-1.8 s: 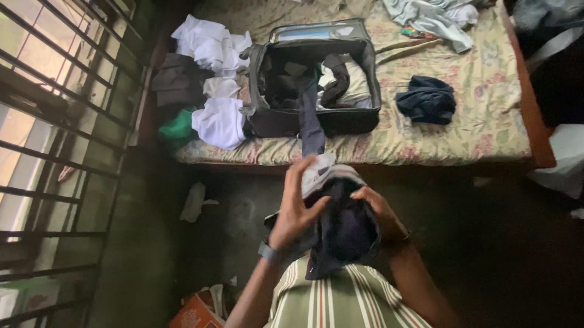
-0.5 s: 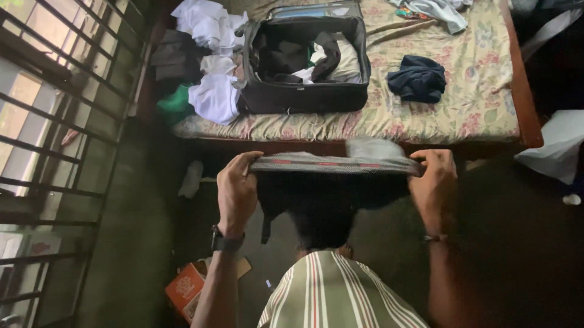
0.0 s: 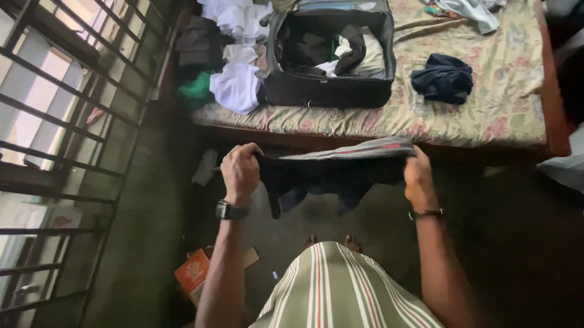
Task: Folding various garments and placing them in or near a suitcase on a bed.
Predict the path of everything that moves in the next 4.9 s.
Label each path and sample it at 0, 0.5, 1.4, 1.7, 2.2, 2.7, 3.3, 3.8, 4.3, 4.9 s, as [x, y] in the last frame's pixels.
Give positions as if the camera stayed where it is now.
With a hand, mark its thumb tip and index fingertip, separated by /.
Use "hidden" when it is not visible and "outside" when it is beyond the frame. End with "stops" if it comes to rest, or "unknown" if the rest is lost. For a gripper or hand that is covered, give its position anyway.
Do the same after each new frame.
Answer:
navy trousers with grey waistband: [328, 175] [327, 177] [339, 168] [329, 167] [335, 169] [372, 224] [334, 214] [324, 209] [323, 211] [328, 180]
left hand: [251, 153]/[258, 151] [251, 174]/[258, 169] [323, 130]/[328, 113] [324, 149]/[332, 116] [313, 157]/[319, 144] [335, 212]/[348, 194] [313, 225]/[322, 217] [300, 209]/[314, 205] [312, 195]/[323, 181] [292, 175]/[306, 180]
right hand: [410, 150]/[401, 147] [404, 154]/[397, 133] [345, 142]/[344, 110] [354, 151]/[344, 115] [351, 147]/[355, 140] [364, 195]/[359, 180] [356, 196]/[349, 186] [380, 177]/[379, 184] [325, 209]/[329, 181] [358, 167]/[348, 164]

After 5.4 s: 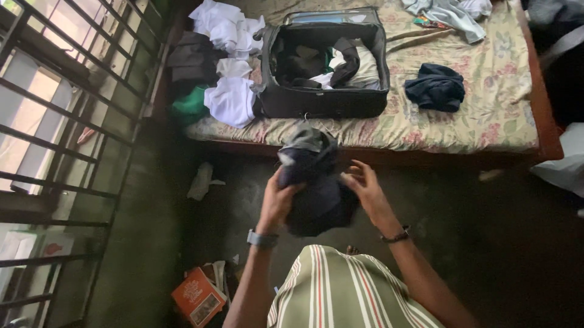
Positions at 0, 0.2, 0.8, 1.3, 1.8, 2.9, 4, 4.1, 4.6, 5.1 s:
navy trousers with grey waistband: [315, 187] [307, 186] [321, 183] [353, 166] [421, 105] [445, 91] stops
dark brown garment: [303, 67] [303, 67] [303, 67] [303, 67] [303, 67] [303, 67] [305, 87] [303, 73] [313, 67] [310, 104]
left hand: [301, 184]/[299, 167] [329, 191]/[324, 170] [300, 180]/[303, 174] [339, 143]/[338, 141] [410, 83]/[399, 82] [347, 82]/[350, 82] [300, 89]/[301, 90] [305, 73]/[305, 74] [311, 74]/[316, 77] [280, 101]/[295, 96]
right hand: [346, 175]/[354, 163] [340, 192]/[329, 177] [353, 170]/[343, 160] [374, 163]/[363, 160] [440, 105]/[433, 105] [368, 80]/[361, 82] [315, 73]/[312, 76] [319, 77]/[316, 81] [333, 85]/[323, 88] [344, 116]/[341, 115]

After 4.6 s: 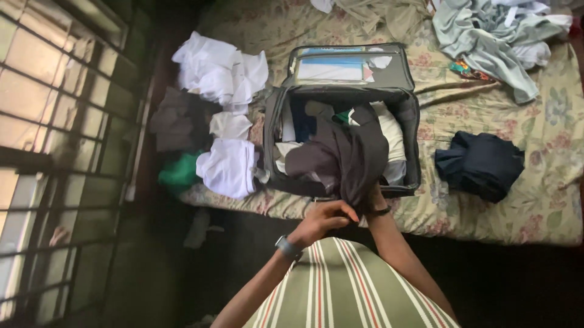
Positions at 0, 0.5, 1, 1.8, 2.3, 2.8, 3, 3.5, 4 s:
dark brown garment: [338, 159] [333, 210] [367, 298] outside outside outside outside outside outside
left hand: [346, 221]/[352, 220] [297, 212]/[315, 204] [346, 299]/[342, 293] outside outside outside outside outside outside
right hand: [360, 171]/[347, 171] [380, 240]/[373, 224] [417, 320]/[398, 269] outside/[472, 304] outside outside outside outside outside

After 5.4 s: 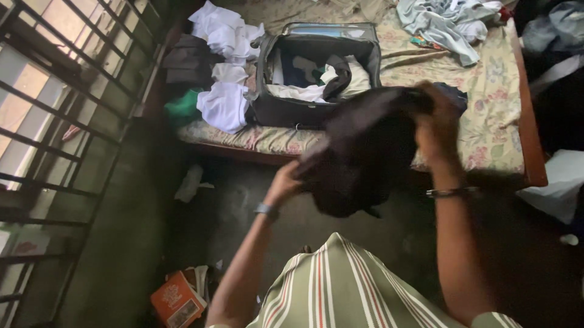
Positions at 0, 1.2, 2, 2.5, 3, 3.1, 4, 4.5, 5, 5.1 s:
dark brown garment: [360, 150] [327, 226] [328, 161] [325, 172] [333, 142] [332, 147] [329, 204] [331, 240] stops
left hand: [305, 182]/[307, 162] [283, 202]/[275, 211] [259, 171]/[256, 147] [234, 124]/[232, 129] [341, 149]/[326, 130] [338, 158]/[326, 127] [284, 214]/[309, 203] [307, 217]/[311, 219] [313, 233]/[316, 233] [310, 228]/[311, 232]
right hand: [408, 104]/[407, 95] [371, 191]/[368, 190] [389, 160]/[414, 137] [418, 140]/[409, 129] [353, 140]/[335, 136] [365, 140]/[338, 135] [374, 214]/[370, 196] [357, 213]/[343, 217] [351, 241]/[358, 222] [347, 236]/[347, 220]

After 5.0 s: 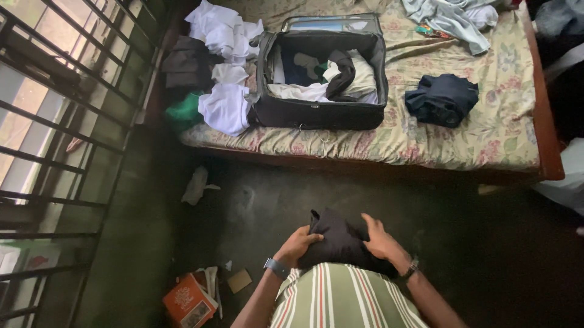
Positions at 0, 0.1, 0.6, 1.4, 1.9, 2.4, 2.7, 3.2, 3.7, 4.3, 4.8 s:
dark brown garment: [339, 241] [336, 242] [324, 213] [301, 179] [305, 164] [278, 126] [269, 112] [232, 84] [197, 64] [202, 70] [198, 66]
left hand: [322, 235]/[325, 234] [318, 230]/[319, 234] [286, 171]/[283, 162] [267, 174]/[268, 166] [275, 159]/[285, 160] [252, 115]/[252, 106] [246, 105]/[250, 100] [214, 72]/[215, 72] [182, 59]/[181, 58] [200, 86]/[190, 73] [201, 62]/[188, 46]
right hand: [360, 240]/[366, 220] [356, 236]/[355, 219] [342, 192]/[341, 193] [347, 179]/[350, 169] [329, 147]/[318, 145] [292, 108]/[288, 103] [282, 89]/[275, 96] [241, 64]/[239, 74] [203, 45]/[205, 51] [207, 83]/[203, 73] [219, 61]/[221, 54]

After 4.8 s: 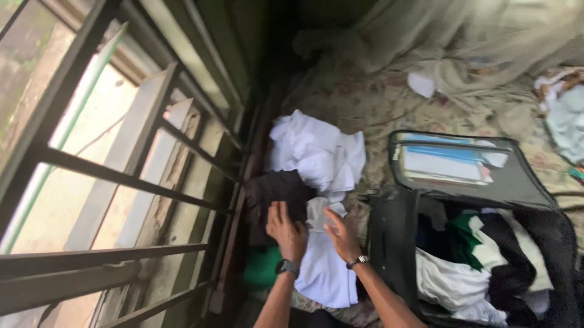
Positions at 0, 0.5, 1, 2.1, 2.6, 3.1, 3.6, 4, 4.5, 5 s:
dark trousers with waist tab: [511, 260] [511, 260] [511, 260] outside outside outside outside outside outside outside
left hand: [298, 222]/[281, 202] [447, 308]/[441, 283] outside outside [571, 320]/outside outside outside outside outside outside
right hand: [325, 225]/[325, 207] [465, 294]/[448, 274] outside [554, 311]/[523, 311] outside outside outside outside outside outside

